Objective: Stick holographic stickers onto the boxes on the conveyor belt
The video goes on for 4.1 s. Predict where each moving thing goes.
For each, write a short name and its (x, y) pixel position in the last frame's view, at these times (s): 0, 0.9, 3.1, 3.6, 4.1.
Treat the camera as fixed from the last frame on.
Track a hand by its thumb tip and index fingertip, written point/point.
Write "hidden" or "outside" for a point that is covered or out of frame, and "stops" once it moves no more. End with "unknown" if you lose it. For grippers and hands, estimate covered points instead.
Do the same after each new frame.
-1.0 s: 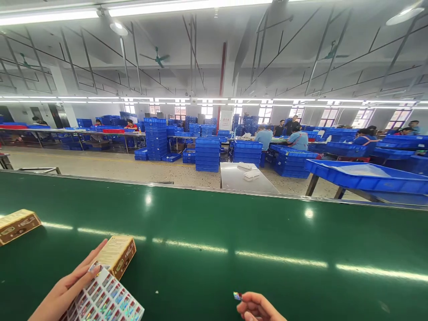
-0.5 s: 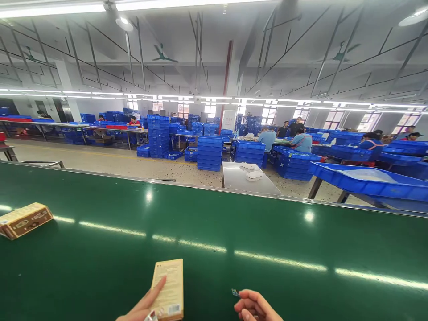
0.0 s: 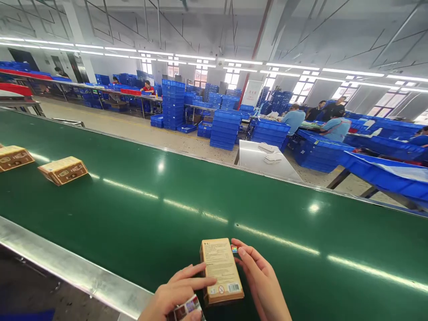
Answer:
holographic sticker sheet: (187, 309) outside (161, 296) (108, 257) (183, 310)
tan and brown box: (221, 269) (255, 284) (345, 300) stops
tan and brown box: (64, 170) (64, 170) (64, 170) (130, 195) (202, 259)
small holographic sticker: (235, 250) (262, 268) hidden hidden hidden
left hand: (201, 304)/(211, 298) outside (138, 250)/(145, 249) (129, 199)/(126, 206) (193, 275)/(196, 275)
right hand: (242, 248)/(234, 253) (266, 264)/(266, 274) unknown

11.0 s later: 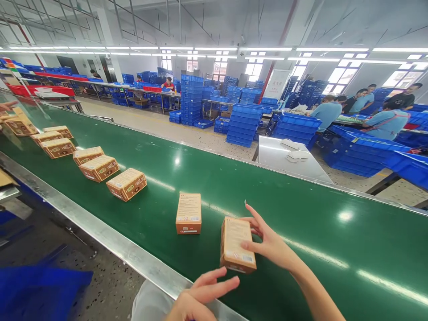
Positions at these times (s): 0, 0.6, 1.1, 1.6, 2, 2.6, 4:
tan and brown box: (238, 244) (263, 265) (284, 276) (302, 286) stops
tan and brown box: (189, 213) (189, 213) (189, 213) (189, 213) (189, 213) (267, 245) (328, 270)
small holographic sticker: (245, 203) (277, 243) (298, 252) (328, 270) stops
left hand: outside outside outside outside (259, 303)/(257, 318) (267, 302)/(277, 311) (264, 305)/(262, 315)
right hand: (241, 240)/(245, 205) (279, 249)/(274, 259) (294, 260)/(294, 272) (328, 268)/(325, 255) (280, 302)/(267, 300) (280, 230)/(271, 232) (262, 292)/(254, 285)

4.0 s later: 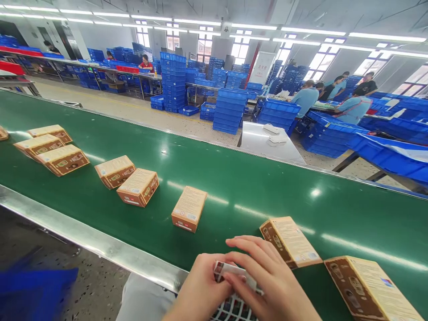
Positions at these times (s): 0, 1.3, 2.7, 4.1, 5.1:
holographic sticker sheet: (234, 299) (235, 285) (230, 285) (249, 294) (236, 287)
tan and brown box: (189, 209) (223, 217) outside stops
tan and brown box: (138, 187) (138, 187) (138, 187) (246, 220) outside
small holographic sticker: hidden (236, 210) hidden (380, 254) (380, 254)
left hand: (238, 278)/(237, 287) (229, 285)/(234, 283) (225, 255)/(230, 265) (244, 276)/(256, 288) (227, 256)/(229, 265)
right hand: (235, 268)/(228, 263) (239, 208)/(237, 213) (249, 259)/(241, 256) (256, 211)/(261, 217) (255, 265)/(244, 264)

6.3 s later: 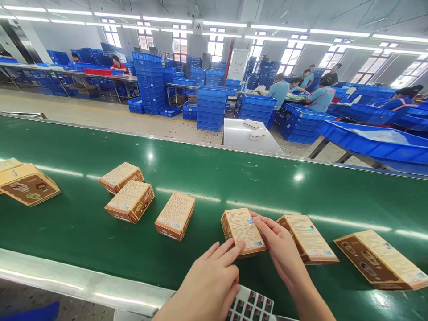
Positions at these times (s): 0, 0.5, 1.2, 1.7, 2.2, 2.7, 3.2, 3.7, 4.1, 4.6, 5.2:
holographic sticker sheet: (251, 306) (279, 317) (245, 298) (243, 298) (247, 307) (254, 309) (233, 298) (225, 297) (230, 298) (270, 298) (241, 290)
tan and brown box: (243, 231) (264, 234) outside stops
tan and brown box: (175, 216) (175, 216) (175, 216) (175, 216) (242, 226) (249, 228) (384, 247) stops
tan and brown box: (130, 201) (130, 201) (130, 201) (130, 201) (130, 201) (130, 201) (130, 201) (230, 220) (236, 223) (283, 223) (325, 231)
tan and brown box: (122, 177) (122, 177) (122, 177) (122, 177) (122, 177) (122, 177) (122, 177) (122, 177) (122, 177) (122, 177) (247, 221)
small holographic sticker: (251, 221) (270, 225) (317, 236) (317, 236) (317, 236) (317, 236) (317, 236) (317, 236) (317, 236) hidden hidden
small holographic sticker: hidden hidden hidden (262, 236) (250, 216) (260, 219) (273, 223) (291, 227) (291, 227) (291, 227) hidden
left hand: (238, 285)/(238, 293) (265, 294)/(265, 298) (233, 261)/(234, 270) (225, 264)/(228, 275) (235, 281)/(237, 291) (244, 283)/(247, 293) (229, 258)/(226, 271) (224, 262)/(221, 273) (233, 265)/(229, 275) (272, 271)/(270, 282) (235, 259)/(236, 272)
right hand: (254, 218)/(248, 215) (270, 221)/(269, 224) (262, 265)/(253, 261) (267, 237)/(262, 239) (253, 214)/(248, 214) (259, 212)/(269, 210) (257, 261)/(245, 256) (256, 219)/(252, 218) (250, 213)/(249, 212) (283, 209)/(289, 205) (238, 211)/(237, 198)

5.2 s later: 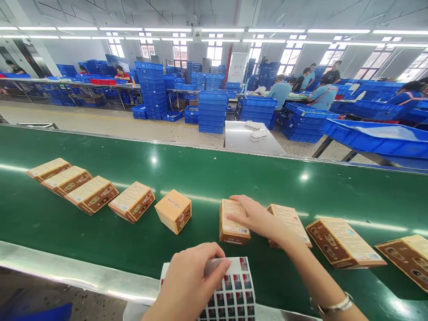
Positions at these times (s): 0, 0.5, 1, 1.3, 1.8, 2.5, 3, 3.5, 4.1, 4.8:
holographic sticker sheet: (227, 290) (225, 297) (234, 298) (235, 303) (237, 303) (207, 310) (219, 304) (231, 312) (244, 316) outside
tan and brown box: (234, 221) (242, 224) (250, 226) (254, 227) (269, 233) (299, 243) stops
tan and brown box: (174, 211) (174, 211) (174, 211) (174, 211) (174, 211) (219, 234) (240, 231) (240, 231) (279, 239) (298, 239)
small holographic sticker: hidden hidden hidden hidden hidden hidden hidden hidden (295, 232) (309, 232)
left hand: (223, 259)/(224, 272) (226, 258)/(226, 276) (250, 266)/(249, 279) (254, 268)/(253, 279) (241, 270)/(237, 287) (214, 297)/(209, 289) (233, 279)/(235, 267) (244, 286)/(243, 289) (266, 292)/(267, 296) (305, 298)/(304, 304)
right hand: (231, 212)/(230, 199) (255, 269)/(242, 269) (262, 214)/(260, 214) (264, 217)/(263, 218) (276, 212)/(283, 204) (236, 248)/(231, 228) (244, 278)/(241, 264) (265, 277)/(258, 284) (299, 230)/(294, 232) (310, 230)/(311, 234)

